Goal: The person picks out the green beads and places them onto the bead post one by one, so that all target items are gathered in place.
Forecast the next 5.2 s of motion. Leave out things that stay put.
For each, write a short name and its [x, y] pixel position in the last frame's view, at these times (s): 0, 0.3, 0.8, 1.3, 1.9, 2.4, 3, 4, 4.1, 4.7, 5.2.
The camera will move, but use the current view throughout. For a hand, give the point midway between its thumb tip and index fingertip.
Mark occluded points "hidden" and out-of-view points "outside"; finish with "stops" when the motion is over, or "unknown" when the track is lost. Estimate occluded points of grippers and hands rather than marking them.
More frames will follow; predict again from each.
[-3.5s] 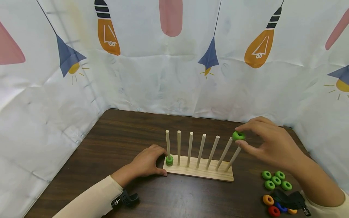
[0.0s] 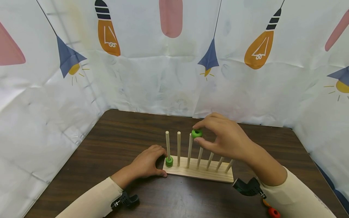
green ring bead: [197, 134] [195, 133] [190, 132] [186, 131] [180, 130] [173, 129] [167, 130] [169, 158] stops
right hand: [190, 137] [188, 136] [183, 135] [179, 134] [172, 133] [166, 133] [159, 134] [204, 131] [208, 131] [245, 134] [260, 145]

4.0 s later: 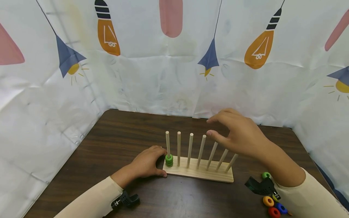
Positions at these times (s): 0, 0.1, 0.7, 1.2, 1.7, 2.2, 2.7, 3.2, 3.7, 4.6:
green ring bead: [266, 176] [266, 176] [266, 176] [266, 176] [266, 176] [266, 176] [266, 176] [263, 173] [261, 170] [258, 155]
right hand: [204, 131] [209, 131] [245, 134] [260, 145] [264, 163] [262, 177] [261, 179] [259, 177] [256, 175] [254, 161]

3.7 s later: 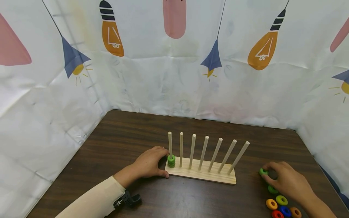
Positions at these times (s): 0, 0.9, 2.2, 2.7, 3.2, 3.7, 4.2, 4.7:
green ring bead: [264, 172] [261, 157] [258, 140] [253, 138] [247, 137] [240, 137] [234, 136] [227, 136]
right hand: [259, 177] [257, 163] [254, 145] [247, 141] [244, 141] [236, 140] [230, 140] [223, 140]

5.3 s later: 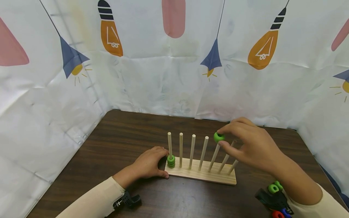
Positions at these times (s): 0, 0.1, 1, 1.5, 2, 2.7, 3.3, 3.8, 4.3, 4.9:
green ring bead: [219, 137] [218, 137] [209, 135] [204, 134] [198, 134] [188, 132] [180, 132] [173, 131] [170, 146] [171, 156]
right hand: [216, 140] [214, 140] [205, 139] [199, 137] [194, 137] [182, 135] [174, 135] [166, 134] [165, 136] [202, 131]

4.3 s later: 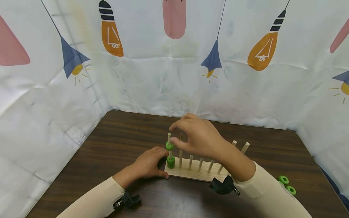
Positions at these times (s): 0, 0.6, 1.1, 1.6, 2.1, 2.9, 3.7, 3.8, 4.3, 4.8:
green ring bead: [170, 146] [171, 157] stops
green ring bead: [284, 180] [284, 180] [284, 180] [284, 180] [284, 180] [284, 180] [284, 180] [283, 180] [280, 174] [272, 164]
right hand: [165, 136] [202, 132] [234, 132] [255, 142] [264, 155] [276, 175] [279, 183] [279, 182] [277, 177] [268, 169]

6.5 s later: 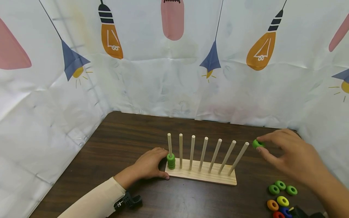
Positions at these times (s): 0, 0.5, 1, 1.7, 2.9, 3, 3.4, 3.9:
green ring bead: [258, 144] [255, 141] [249, 140] [239, 139] [220, 137] [218, 137] [211, 136] [204, 136]
right hand: [255, 149] [251, 144] [245, 143] [235, 141] [215, 138] [213, 138] [207, 138] [200, 137]

